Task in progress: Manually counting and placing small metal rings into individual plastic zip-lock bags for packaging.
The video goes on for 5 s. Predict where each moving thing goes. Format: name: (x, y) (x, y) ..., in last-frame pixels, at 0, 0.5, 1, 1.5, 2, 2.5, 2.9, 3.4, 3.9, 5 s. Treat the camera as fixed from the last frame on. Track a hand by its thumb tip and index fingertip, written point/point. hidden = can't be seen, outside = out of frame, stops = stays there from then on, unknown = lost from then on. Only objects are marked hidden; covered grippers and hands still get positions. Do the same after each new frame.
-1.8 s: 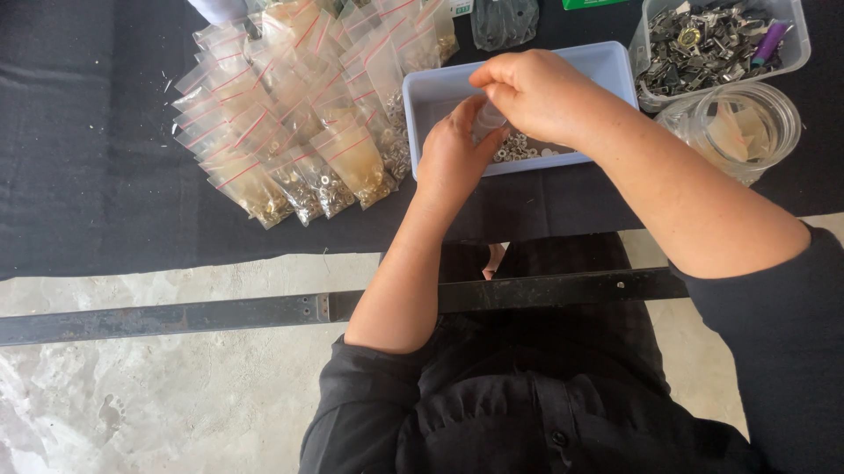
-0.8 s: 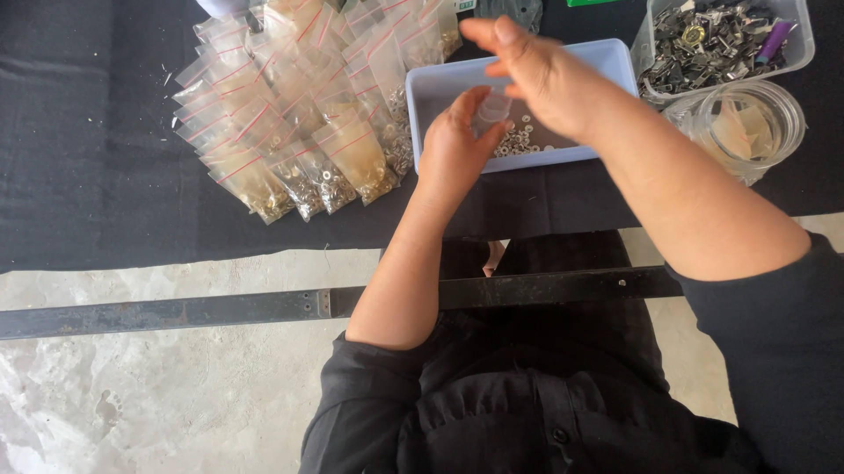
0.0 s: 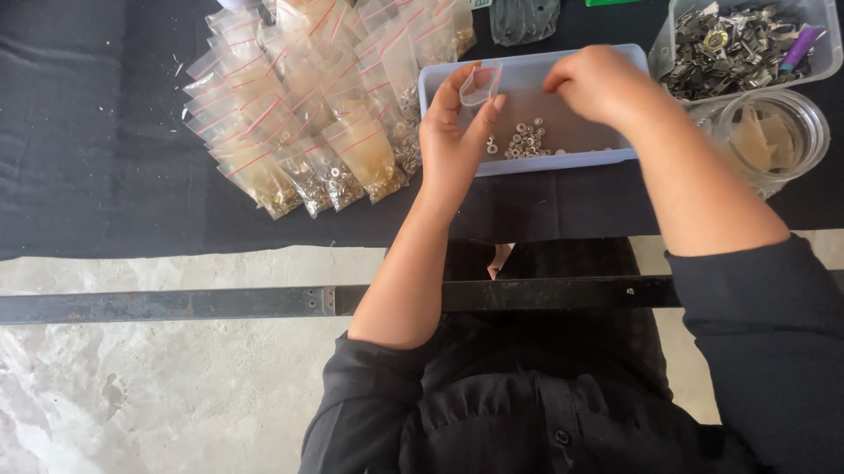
small clear zip-lock bag with red stripe: (481, 90) (478, 90) (475, 91) (477, 89) (499, 102) (512, 116) (511, 116) (510, 114) (507, 118) (469, 86)
pinch of small metal rings: hidden hidden hidden hidden (543, 137) (551, 98) (535, 92) (531, 84) (530, 92) hidden
left hand: (497, 100)/(479, 70) (494, 99)/(472, 67) (490, 98)/(472, 68) (493, 98)/(475, 69) (511, 116)/(496, 79) (524, 132)/(508, 97) (530, 130)/(511, 96) (529, 128)/(515, 97) (530, 127)/(508, 97) (477, 88)/(460, 62)
right hand: (564, 84)/(544, 93) (513, 135)/(491, 142) (522, 135)/(526, 132) (525, 156)/(553, 155) (559, 149)/(543, 149) (545, 90)/(548, 81) (525, 82)/(531, 73) (524, 93)/(525, 82) (525, 102)/(522, 86) (515, 132)/(498, 130)

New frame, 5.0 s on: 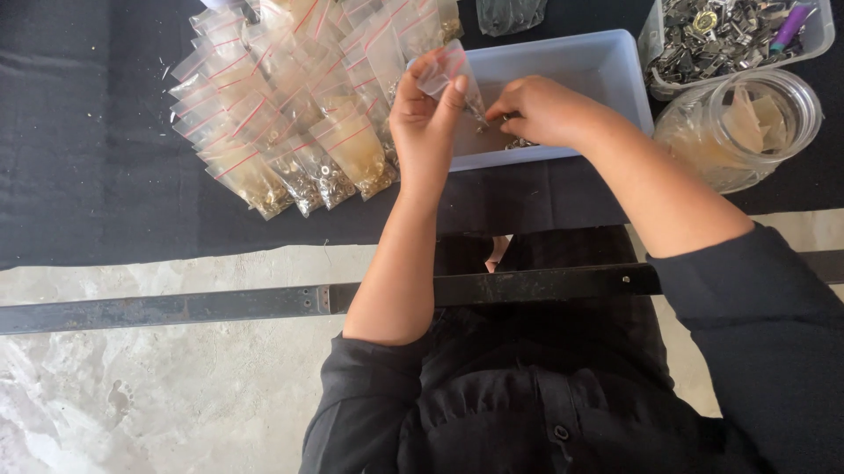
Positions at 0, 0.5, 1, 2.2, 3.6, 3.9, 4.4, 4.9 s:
small clear zip-lock bag with red stripe: (454, 79) (416, 79) (417, 77) (466, 86) (472, 100) (479, 92) (506, 113) (504, 114)
pinch of small metal rings: hidden hidden hidden hidden (531, 129) (552, 114) (536, 90) (519, 97)
left hand: (461, 81)/(443, 55) (417, 73)/(398, 52) (428, 79)/(405, 53) (481, 93)/(463, 65) (462, 93)/(468, 62) (496, 102)/(483, 71) (519, 127)/(512, 92) (520, 129)/(512, 94)
right hand: (504, 125)/(487, 123) (501, 138)/(500, 146) (472, 107)/(476, 120) (534, 146)/(553, 143) (547, 145)/(536, 144) (550, 122)/(546, 115) (535, 100)/(528, 96) (522, 104)/(515, 97)

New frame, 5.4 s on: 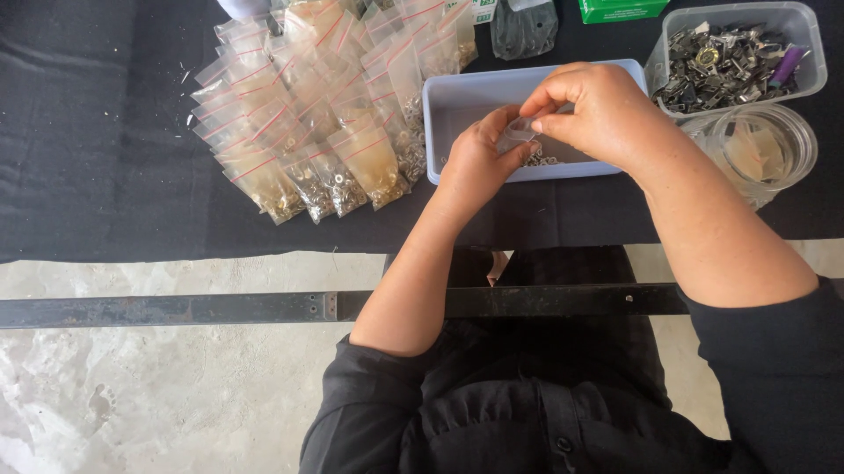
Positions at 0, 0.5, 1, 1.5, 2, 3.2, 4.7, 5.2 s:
small clear zip-lock bag with red stripe: (516, 134) (524, 127) (539, 123) (572, 194) (464, 31) (466, 30) hidden hidden
small clear zip-lock bag with red stripe: hidden hidden hidden hidden hidden hidden (590, 163) (571, 161)
left hand: (534, 148)/(525, 114) (538, 150)/(534, 102) (542, 162)/(556, 142) (586, 212)/(598, 153) (469, 20)/(472, 15) (410, 56)/(394, 23) (575, 167)/(575, 159) (571, 173)/(557, 170)
right hand: (538, 125)/(527, 117) (558, 124)/(543, 128) (586, 80)/(586, 44) (598, 187)/(599, 188) (610, 210)/(609, 193) (604, 217)/(604, 213) (606, 162)/(603, 139) (587, 172)/(592, 165)

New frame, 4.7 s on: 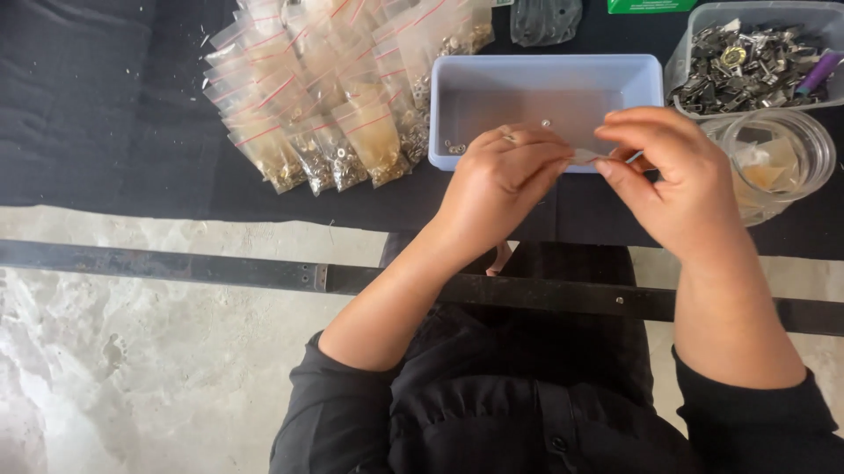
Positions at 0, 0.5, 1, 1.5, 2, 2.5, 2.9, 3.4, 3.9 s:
small clear zip-lock bag with red stripe: (584, 158) (567, 156) (566, 174) (542, 220) (526, 272) (508, 244) (503, 254) stops
left hand: (566, 161)/(568, 153) (565, 168)/(551, 163) (556, 184)/(556, 169) (558, 233)/(561, 188) (538, 291)/(569, 263) (507, 260)/(532, 231) (504, 274)/(528, 242) (499, 277)/(521, 248) (498, 266)/(520, 248)
right hand: (602, 160)/(601, 136) (583, 168)/(588, 161) (583, 172)/(587, 172) (558, 224)/(566, 224) (549, 313)/(524, 272) (552, 113)/(536, 114) (512, 146)/(509, 148) (503, 160)/(506, 165) (554, 151)/(603, 148)

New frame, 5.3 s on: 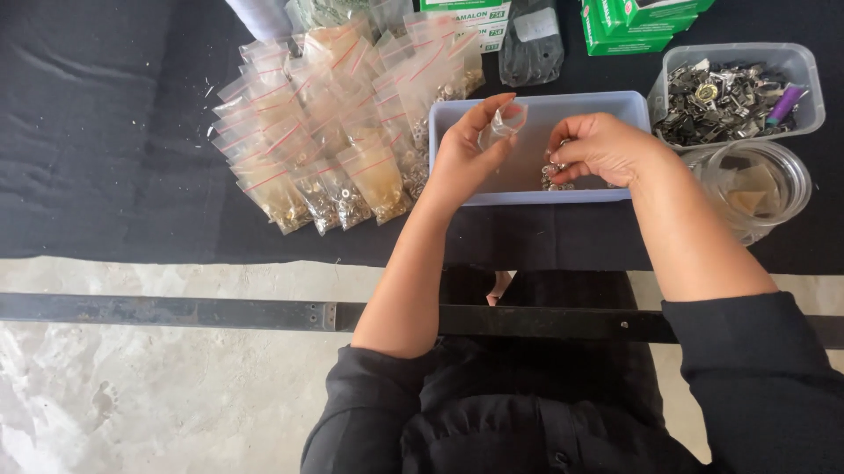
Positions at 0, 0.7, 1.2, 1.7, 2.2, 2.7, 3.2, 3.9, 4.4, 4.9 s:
small clear zip-lock bag with red stripe: (502, 128) (519, 132) (518, 133) (518, 138) (520, 140) (518, 140) (517, 142) (489, 114) (461, 98) (457, 101)
pinch of small metal rings: (555, 161) (566, 152) (576, 109) (553, 102) (548, 108) (532, 126) hidden hidden hidden hidden
left hand: (515, 144)/(514, 100) (527, 151)/(523, 112) (523, 146)/(524, 111) (526, 149)/(531, 120) (526, 151)/(530, 121) (526, 150)/(529, 122) (527, 148)/(527, 132) (497, 118)/(488, 87) (468, 108)/(445, 76) (465, 110)/(443, 78)
right hand: (551, 161)/(547, 150) (559, 143)/(554, 127) (570, 113)/(561, 104) (544, 119)/(528, 123) (542, 122)/(526, 125) (536, 122)/(522, 125) (519, 99)/(497, 84) (553, 143)/(540, 137) (487, 176)/(475, 180) (477, 171)/(518, 195)

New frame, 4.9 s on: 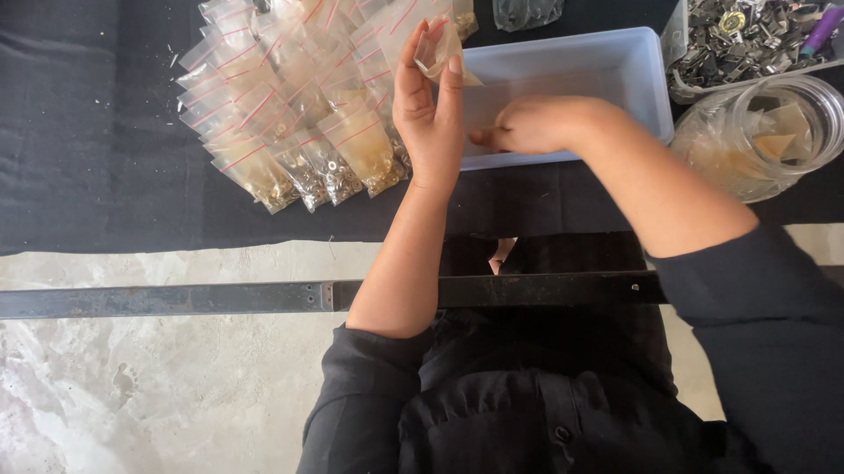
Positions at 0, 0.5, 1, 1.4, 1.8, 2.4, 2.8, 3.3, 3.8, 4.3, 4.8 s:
small clear zip-lock bag with red stripe: (442, 55) (449, 57) (457, 58) (459, 60) (472, 66) (520, 103) (518, 103) (517, 102) (501, 87) (492, 82) (476, 62)
pinch of small metal rings: hidden hidden hidden hidden (561, 139) (552, 80) (545, 74) (538, 80) hidden hidden hidden
left hand: (451, 65)/(423, 28) (457, 68)/(432, 30) (464, 69)/(443, 32) (469, 71)/(447, 31) (479, 78)/(462, 37) (524, 120)/(529, 77) (524, 117)/(530, 77) (523, 117)/(530, 80) (509, 97)/(502, 57) (501, 91)/(495, 54) (484, 72)/(468, 36)
right hand: (469, 135)/(515, 159) (547, 133)/(548, 139) (534, 150)/(593, 139) (557, 155)/(572, 145) (576, 145)/(566, 141) (552, 86)/(554, 79) (547, 82)/(530, 92) (540, 84)/(521, 90) (566, 97)/(551, 91) (552, 153)/(568, 156) (548, 153)/(583, 152)

